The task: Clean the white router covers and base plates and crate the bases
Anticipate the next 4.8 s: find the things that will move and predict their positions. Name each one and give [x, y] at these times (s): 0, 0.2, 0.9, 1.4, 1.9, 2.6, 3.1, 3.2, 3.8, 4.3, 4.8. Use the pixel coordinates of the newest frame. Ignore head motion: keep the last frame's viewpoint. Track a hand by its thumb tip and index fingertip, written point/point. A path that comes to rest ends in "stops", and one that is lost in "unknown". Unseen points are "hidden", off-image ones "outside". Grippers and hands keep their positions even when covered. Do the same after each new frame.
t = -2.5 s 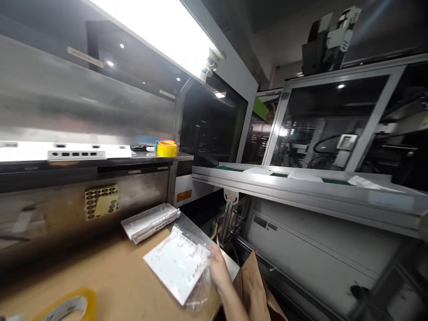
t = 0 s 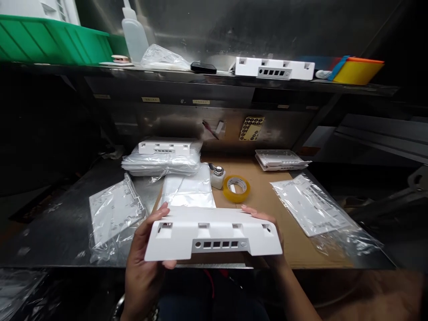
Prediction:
white Huawei router cover: [214, 235] [221, 239] [196, 239] [201, 237] [200, 236] [199, 236] [205, 240] [200, 240] [208, 233] [208, 230] [165, 223]
left hand: [179, 256]/[162, 215] [129, 254]/[161, 210] [112, 250]/[173, 221] [124, 244]/[166, 225] [128, 240]/[171, 222] [177, 224]/[171, 221] [182, 226]/[178, 217] [178, 227]/[175, 218] [172, 247]/[184, 238] [132, 226]/[166, 209] [135, 232]/[147, 212]
right hand: [243, 239]/[253, 217] [252, 242]/[260, 223] [263, 244]/[251, 227] [262, 241]/[251, 225] [261, 243]/[251, 226] [259, 240]/[250, 223] [202, 261]/[204, 220] [220, 237]/[233, 200] [258, 225]/[256, 220] [263, 237]/[256, 233] [228, 184]/[230, 185]

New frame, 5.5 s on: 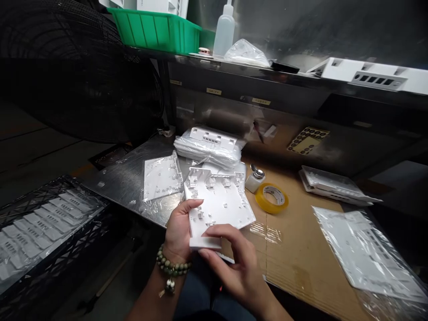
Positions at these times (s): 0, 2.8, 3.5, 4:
white Huawei router cover: [217, 207] [217, 237] [242, 246] [243, 239]
small white wiping cloth: [206, 243] [284, 204] [258, 209] [285, 197]
left hand: [204, 201]/[219, 194] [187, 249]/[190, 211] [243, 258]/[234, 204] [229, 243]/[217, 195]
right hand: [204, 254]/[207, 240] [287, 210]/[285, 202] [266, 216]/[263, 206] [288, 205]/[287, 195]

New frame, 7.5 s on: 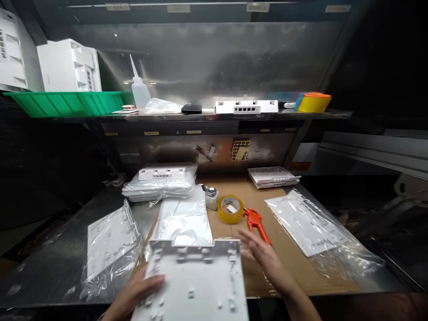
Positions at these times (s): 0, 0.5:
right hand: [249, 238]/[240, 231] [282, 243]/[271, 239]

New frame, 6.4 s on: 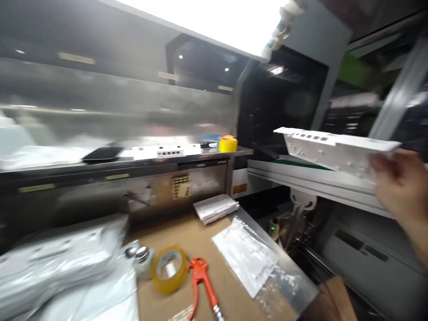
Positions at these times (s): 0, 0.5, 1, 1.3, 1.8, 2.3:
white Huawei router cover: [334, 152] outside outside outside outside outside
right hand: [371, 151]/[385, 146] outside outside outside outside outside

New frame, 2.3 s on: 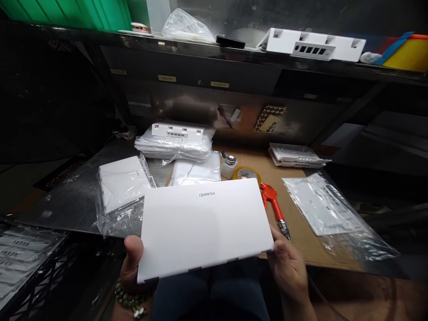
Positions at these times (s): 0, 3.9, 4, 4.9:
white Huawei router cover: [205, 227] [193, 225] [200, 225] [208, 223]
right hand: [273, 241]/[260, 222] [244, 227]/[247, 214] [246, 226]/[249, 214] [260, 245]/[262, 243]

